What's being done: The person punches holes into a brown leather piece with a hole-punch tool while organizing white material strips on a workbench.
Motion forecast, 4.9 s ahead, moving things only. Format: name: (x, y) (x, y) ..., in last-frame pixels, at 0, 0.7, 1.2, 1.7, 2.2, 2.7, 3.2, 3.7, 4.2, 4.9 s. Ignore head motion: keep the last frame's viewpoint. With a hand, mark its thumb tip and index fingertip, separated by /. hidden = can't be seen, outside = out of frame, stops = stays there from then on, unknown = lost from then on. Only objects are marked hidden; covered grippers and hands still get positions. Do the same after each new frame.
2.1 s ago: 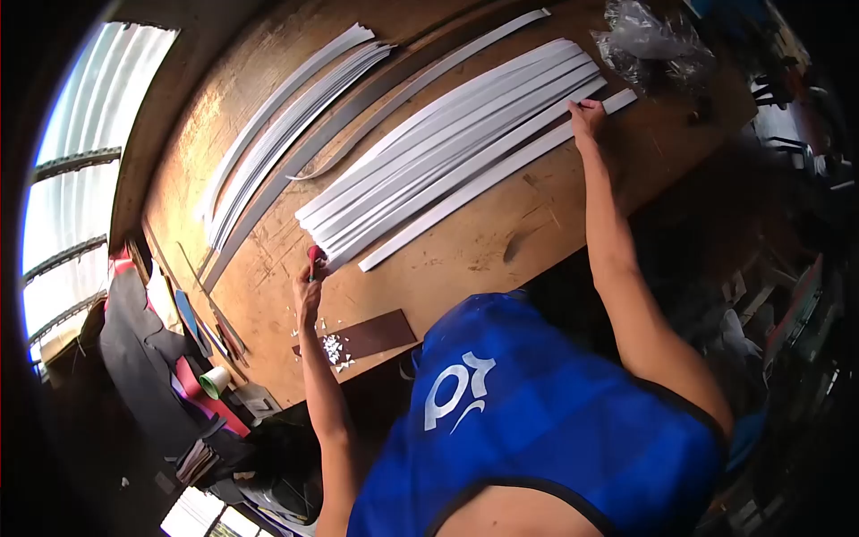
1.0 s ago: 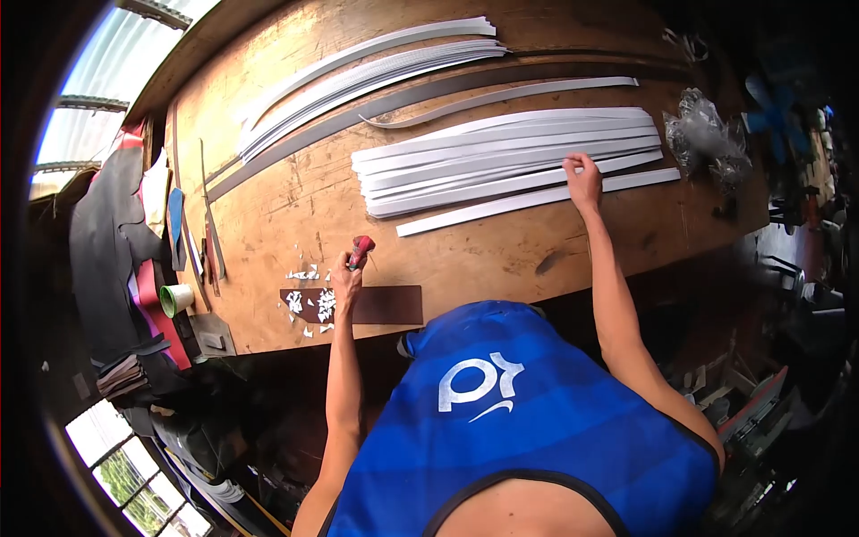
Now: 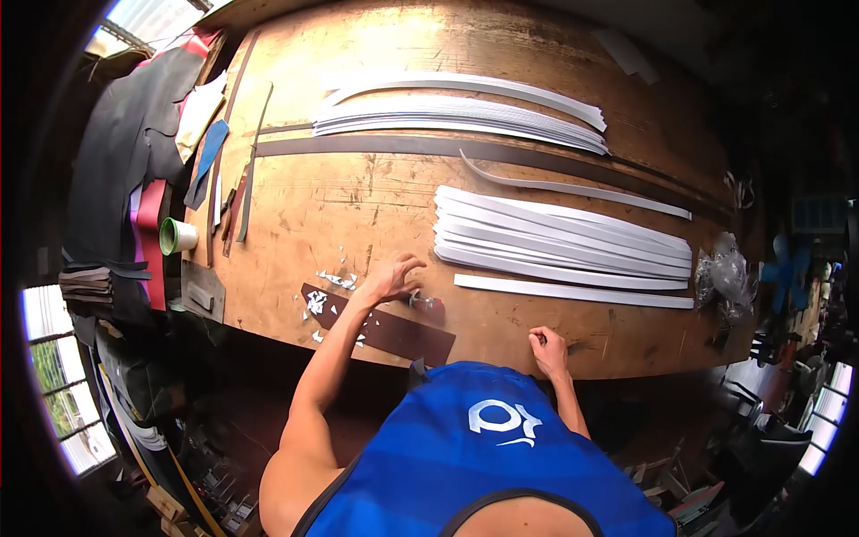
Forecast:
small bundle of white strips: (470, 82) (472, 85) (477, 89) (476, 91) (480, 86) (581, 138) (616, 334) (616, 325) (629, 326) (619, 322)
left hand: (416, 287)/(425, 267) (443, 91)/(449, 71) (446, 92)/(455, 77) (451, 85)/(456, 79) (449, 83)/(455, 73) (413, 121)/(412, 103) (502, 331)/(503, 313) (517, 327)/(516, 311) (533, 322)/(544, 303) (405, 315)/(409, 296)
right hand: (530, 333)/(531, 330) (574, 106)/(572, 97) (572, 113)/(564, 98) (566, 116)/(561, 101) (579, 105)/(577, 91) (708, 193)/(710, 184) (695, 345)/(696, 337) (684, 337)/(694, 319) (667, 339)/(682, 331) (539, 335)/(538, 326)

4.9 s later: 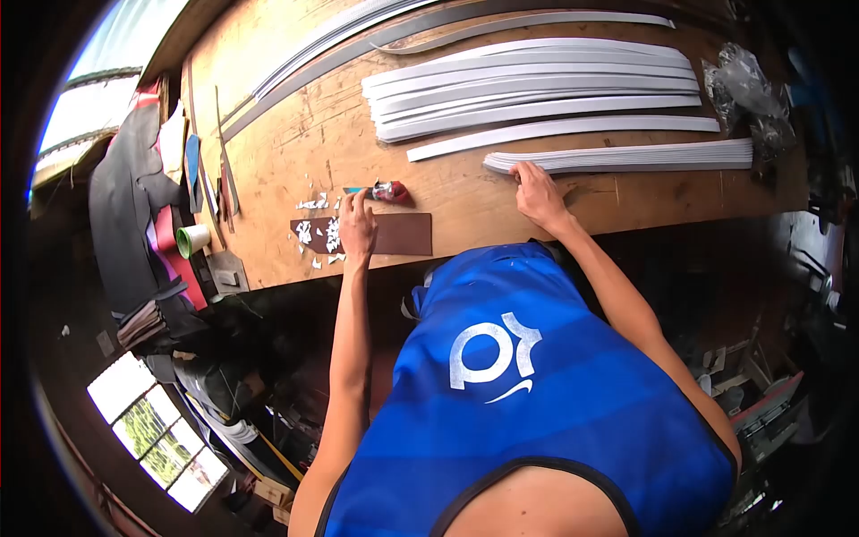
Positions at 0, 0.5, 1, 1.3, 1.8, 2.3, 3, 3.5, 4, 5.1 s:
red-handled cutting knife: (381, 192) (334, 213) (351, 242) (360, 270) (368, 280) (369, 276) (379, 283) (356, 280) (347, 299) (367, 279)
brown leather piece: (376, 234) (376, 234) (356, 232) (359, 231) (361, 233) stops
left hand: (368, 209)/(363, 189) (341, 210)/(335, 202) (362, 234)/(359, 232) (371, 254)/(367, 244) (376, 263)/(372, 251) (376, 259)/(371, 246) (378, 271)/(374, 253) (365, 262)/(364, 249) (352, 283)/(354, 272) (374, 266)/(372, 253)
right hand: (518, 185)/(512, 175) (484, 195)/(483, 184) (422, 255)/(406, 212) (423, 254)/(405, 212) (426, 252)/(406, 211) (426, 253)/(407, 212) (424, 253)/(406, 212) (477, 185)/(479, 181) (503, 171)/(507, 165) (407, 238)/(386, 227)

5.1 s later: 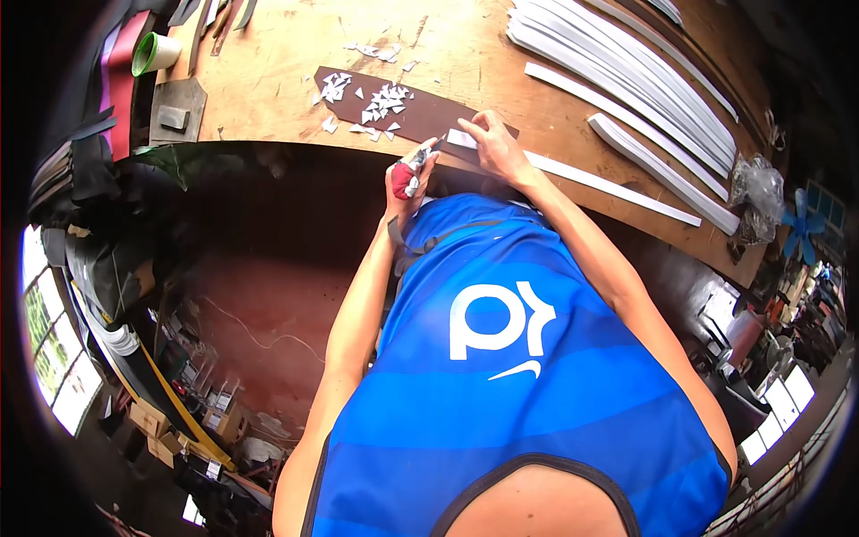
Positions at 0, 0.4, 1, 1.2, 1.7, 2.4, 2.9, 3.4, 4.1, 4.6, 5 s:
long white strip: (585, 179) (584, 178) (580, 176) (581, 172) (582, 157) (589, 163) (586, 162) (605, 166) (574, 179) (580, 181) (600, 181)
small dark template piece: hidden (467, 140) (460, 137) (456, 134) (466, 114) (462, 137) (463, 138) (538, 132) hidden hidden (553, 142)
right hand: (478, 144)/(462, 120) (476, 152)/(472, 138) (469, 147)/(465, 135) (469, 139)/(465, 127) (472, 121)/(469, 115) (467, 148)/(463, 139) (467, 150)/(464, 135) (534, 139)/(537, 118) (682, 216)/(688, 216) (675, 220)/(685, 219) (559, 154)/(556, 126)

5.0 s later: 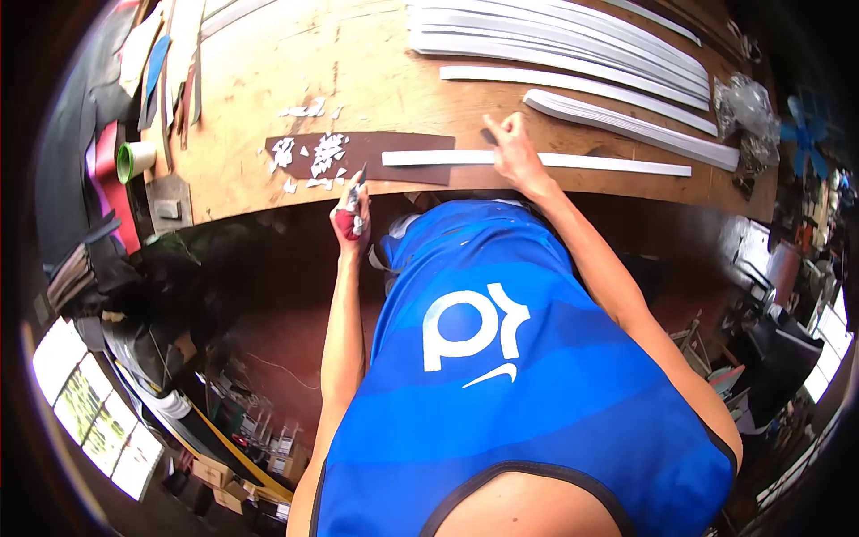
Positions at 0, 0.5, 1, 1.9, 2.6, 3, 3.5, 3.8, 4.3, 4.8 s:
red-handled cutting knife: (352, 209) (360, 211) (366, 199) (369, 199) (374, 200) (373, 202) stops
long white strip: (550, 160) (521, 163) stops
small dark template piece: (489, 137) (401, 158) (391, 159) stops
left hand: (364, 188)/(360, 173) (369, 191)/(363, 176) (375, 182)/(370, 169) stops
right hand: (498, 147)/(486, 120) (407, 167)/(399, 151) (404, 166)/(397, 161) (401, 166)/(391, 158) (401, 167)/(392, 160) (399, 166)/(392, 160) (400, 168)/(393, 161) (401, 167)/(395, 161) (416, 168)/(405, 161) (398, 168)/(399, 161)

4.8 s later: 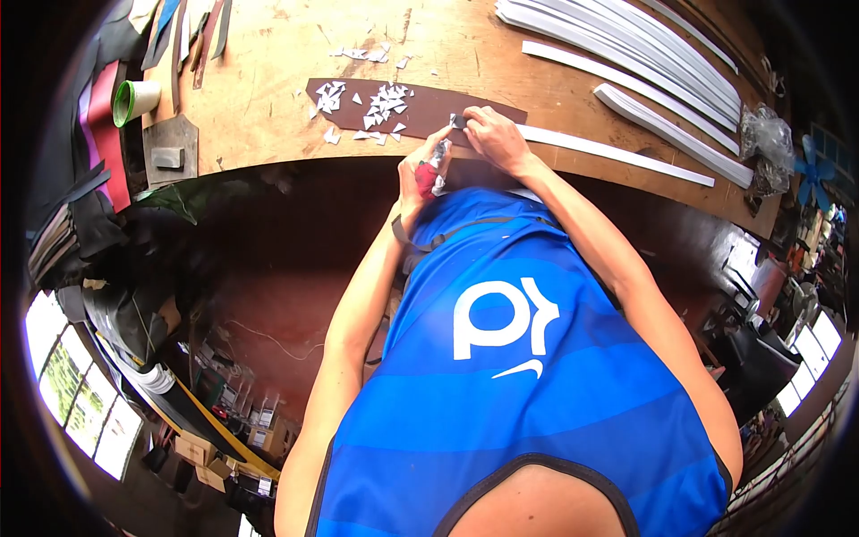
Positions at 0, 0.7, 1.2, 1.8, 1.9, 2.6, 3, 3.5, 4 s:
red-handled cutting knife: (432, 166) (415, 154) (414, 154) (412, 157) (410, 152) (437, 171) (459, 172) (477, 164) (476, 168)
left hand: (448, 146)/(446, 128) (436, 144)/(444, 123) (434, 145)/(444, 122) (432, 147)/(444, 123) (431, 142)/(439, 120) (443, 153)/(432, 136) (465, 152)/(449, 140) (470, 142)/(454, 133) (468, 144)/(454, 134)

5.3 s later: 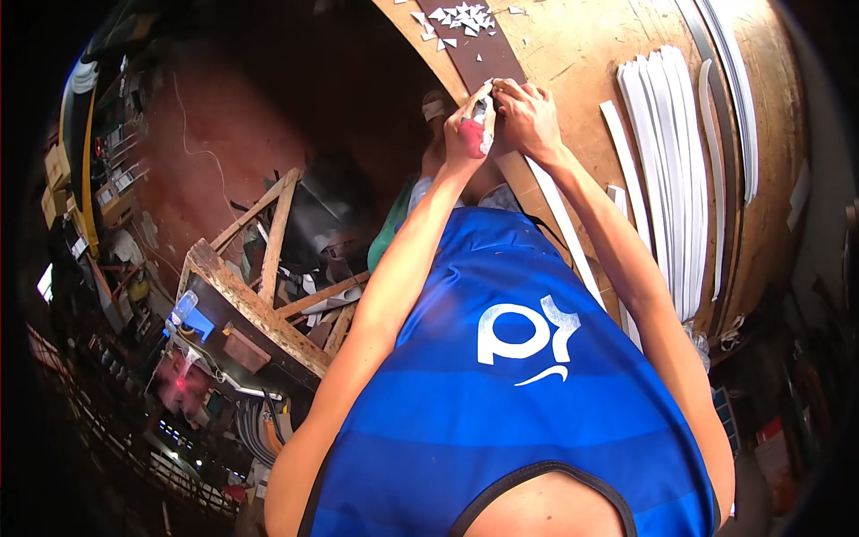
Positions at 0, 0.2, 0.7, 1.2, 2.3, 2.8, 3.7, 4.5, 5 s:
red-handled cutting knife: (475, 124) (475, 132) (466, 135) (466, 76) (559, 59) (524, 34) (647, 65) (647, 45) (507, 62)
long white strip: (560, 217) (560, 212) (559, 211) (574, 238) (569, 214) (564, 208) (648, 217) (644, 208) (644, 208)
small dark template piece: (495, 97) (495, 92) (496, 88) (524, 93) hidden hidden hidden hidden hidden
left hand: (491, 104)/(488, 88) (491, 110)/(487, 90) (482, 120)/(481, 103) (464, 71)/(479, 54) (530, 85)/(543, 72) (500, 52)/(501, 43) (635, 77)/(634, 69) (640, 58)/(633, 46) (537, 77)/(531, 65)
right hand: (502, 111)/(495, 98) (505, 107)/(496, 91) (505, 109)/(497, 94) (512, 103)/(526, 79) (598, 300)/(592, 311) (607, 307)/(607, 319) (668, 321)/(664, 323) (662, 306)/(660, 306) (605, 220)/(619, 218)

